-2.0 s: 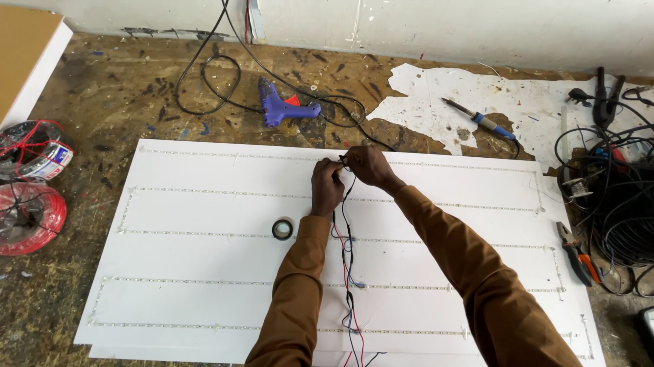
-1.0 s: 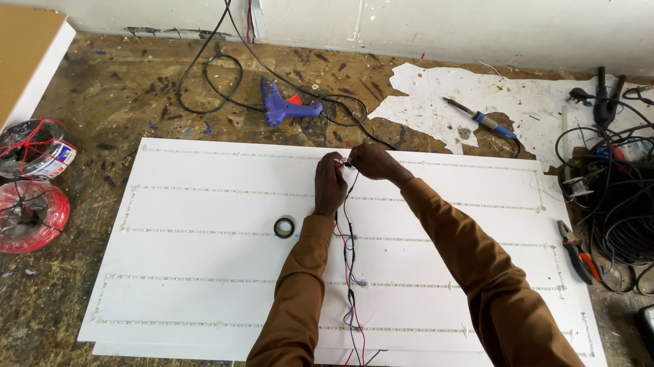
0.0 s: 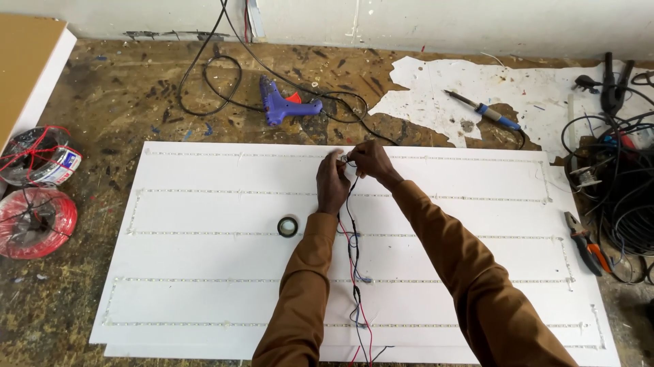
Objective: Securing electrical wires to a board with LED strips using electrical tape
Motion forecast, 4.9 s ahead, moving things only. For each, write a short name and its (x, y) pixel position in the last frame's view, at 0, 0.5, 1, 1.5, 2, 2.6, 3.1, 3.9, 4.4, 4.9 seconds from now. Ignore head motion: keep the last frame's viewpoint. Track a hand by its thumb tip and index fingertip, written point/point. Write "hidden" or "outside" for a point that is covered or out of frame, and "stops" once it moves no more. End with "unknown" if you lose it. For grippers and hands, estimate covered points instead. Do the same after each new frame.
left hand: (342, 166)/(346, 155) (340, 167)/(350, 162) (342, 169)/(349, 163) (340, 165)/(347, 163) (343, 163)/(349, 163) (346, 165)/(348, 165) (332, 153)/(338, 157) (328, 152)/(327, 151) (329, 149)/(325, 153) (328, 168)/(318, 167)
right hand: (350, 155)/(348, 161) (353, 157)/(352, 156) (357, 178)/(353, 157) (351, 160)/(351, 162) (356, 164)/(350, 164) (355, 163)/(351, 162) (357, 161)/(356, 150) (332, 184)/(334, 179) (338, 185)/(331, 169) (346, 183)/(339, 175)

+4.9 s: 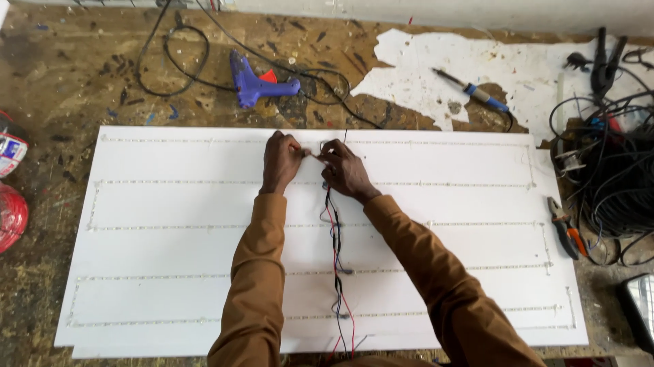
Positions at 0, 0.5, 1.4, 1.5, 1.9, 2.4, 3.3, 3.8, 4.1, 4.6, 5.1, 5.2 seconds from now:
black electrical tape roll: (263, 219) (263, 219) (286, 235) (296, 249) (314, 249) (305, 249) (303, 254) (309, 254) (310, 258) (303, 254) (273, 227) (266, 214)
red and black wire bundle: (336, 243) outside stops
strip of black tape: hidden hidden hidden hidden hidden hidden hidden hidden (326, 245) (331, 241) (324, 229) (312, 233)
left hand: (310, 152)/(298, 150) (263, 190)/(253, 178) (282, 241)/(284, 229) (287, 245)/(297, 250) (325, 263)/(317, 259) (315, 260)/(312, 260) (314, 261)/(307, 263) (319, 263)/(312, 261) (314, 275)/(307, 275) (313, 256)/(303, 266) (285, 234)/(276, 237) (277, 224)/(266, 227)
right hand: (328, 169)/(321, 160) (369, 168)/(364, 163) (310, 242)/(306, 227) (300, 249)/(296, 232) (319, 241)/(311, 238) (320, 253)/(315, 252) (317, 258)/(314, 249) (329, 239)/(326, 241) (341, 228)/(339, 230) (354, 226)/(354, 227) (366, 233)/(360, 226) (363, 228)/(369, 206)

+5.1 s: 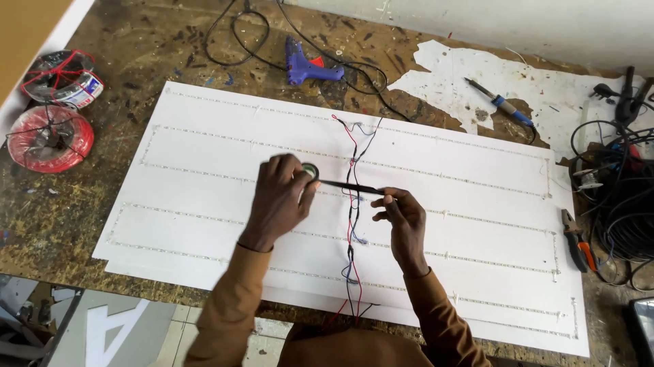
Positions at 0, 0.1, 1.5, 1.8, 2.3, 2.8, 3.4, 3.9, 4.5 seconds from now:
black electrical tape roll: (308, 173) (306, 157) (300, 168) (302, 165) (297, 177) stops
strip of black tape: (350, 187) (341, 185) (321, 179) (323, 176) (369, 159) (356, 168) (350, 183) (372, 189) (392, 173)
left hand: (316, 183)/(307, 186) (312, 171)/(302, 173) (309, 180)/(298, 178) (308, 177)/(302, 178) (302, 187)/(304, 186) (337, 171)/(328, 160) (339, 174)/(352, 165) (361, 171)/(372, 167) (382, 133)/(383, 119)
right hand: (388, 197)/(383, 191) (386, 190)/(394, 175) (314, 176)/(311, 177) (316, 172)/(315, 175) (369, 131)/(365, 135) (357, 169)/(352, 158) (362, 167)/(344, 157) (369, 177)/(362, 179) (395, 157)/(386, 152)

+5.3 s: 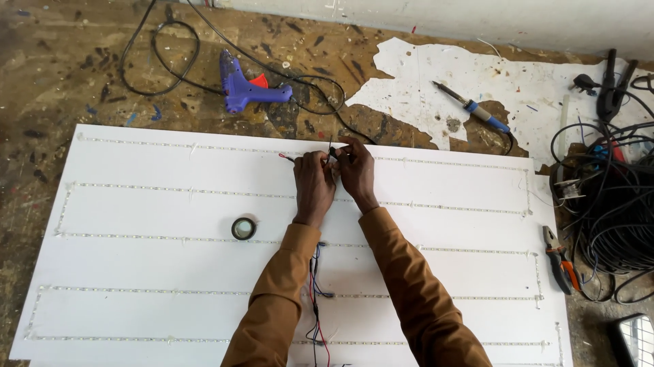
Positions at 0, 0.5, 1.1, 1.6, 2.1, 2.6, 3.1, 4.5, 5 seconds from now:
strip of black tape: (333, 153) (332, 154) (336, 155) (338, 159) (339, 162) (330, 170) (330, 155) (335, 167) (335, 156)
left hand: (329, 167)/(327, 159) (327, 164)/(329, 161) (331, 162)/(327, 152) (327, 164)/(334, 157) (329, 165)/(338, 160) (330, 163)/(334, 157) (326, 168)/(334, 169) (321, 160)/(329, 157) (328, 169)/(336, 171)
right hand: (340, 150)/(340, 138) (336, 152)/(337, 134) (340, 153)/(341, 133) (340, 155)/(343, 138) (335, 156)/(330, 145) (336, 163)/(332, 159) (334, 149)/(330, 150) (334, 150)/(322, 141) (341, 153)/(340, 148)

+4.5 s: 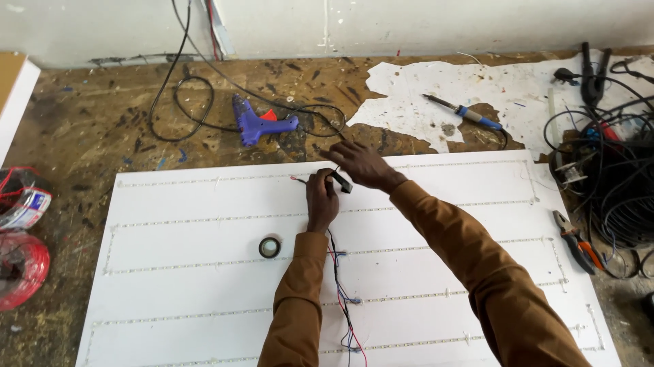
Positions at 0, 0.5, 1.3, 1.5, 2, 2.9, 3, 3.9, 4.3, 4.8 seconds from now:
strip of black tape: (341, 181) (340, 172) (333, 173) (333, 175) (337, 176) (337, 166) (337, 167) (337, 174) (333, 163) (338, 166)
left hand: (328, 177)/(335, 173) (335, 185)/(342, 185) (331, 180)/(339, 176) (330, 177)/(339, 179) (331, 179)/(343, 178) (330, 184)/(340, 178) (331, 182)/(338, 172) stops
right hand: (338, 166)/(326, 158) (345, 169)/(343, 165) (359, 173)/(339, 143) (343, 164)/(331, 160) (346, 170)/(335, 167) (339, 161)/(336, 161) (341, 162)/(338, 162) (335, 169)/(338, 172) (339, 158)/(341, 162) (340, 160)/(343, 140)

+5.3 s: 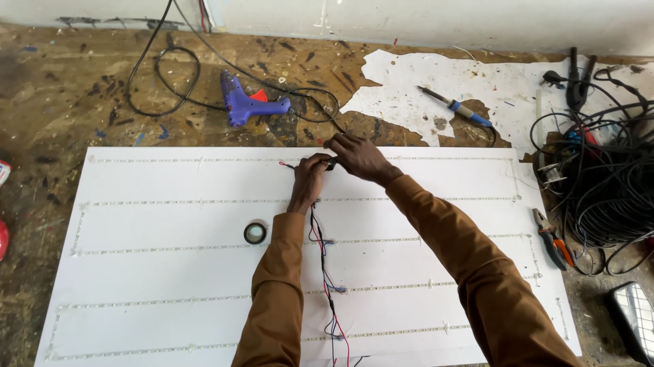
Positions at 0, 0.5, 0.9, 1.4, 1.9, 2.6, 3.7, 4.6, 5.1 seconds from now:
strip of black tape: (332, 162) (334, 151) (332, 149) (332, 162) (337, 164) (332, 162) (335, 164) (332, 156) (331, 153)
right hand: (326, 158)/(330, 150) (334, 146)/(331, 144) (333, 144)/(329, 142) (338, 156)/(339, 161) (340, 154)/(339, 167) (341, 159)/(338, 163) (336, 165)/(334, 163) (331, 155)/(334, 161) (335, 156)/(331, 160)

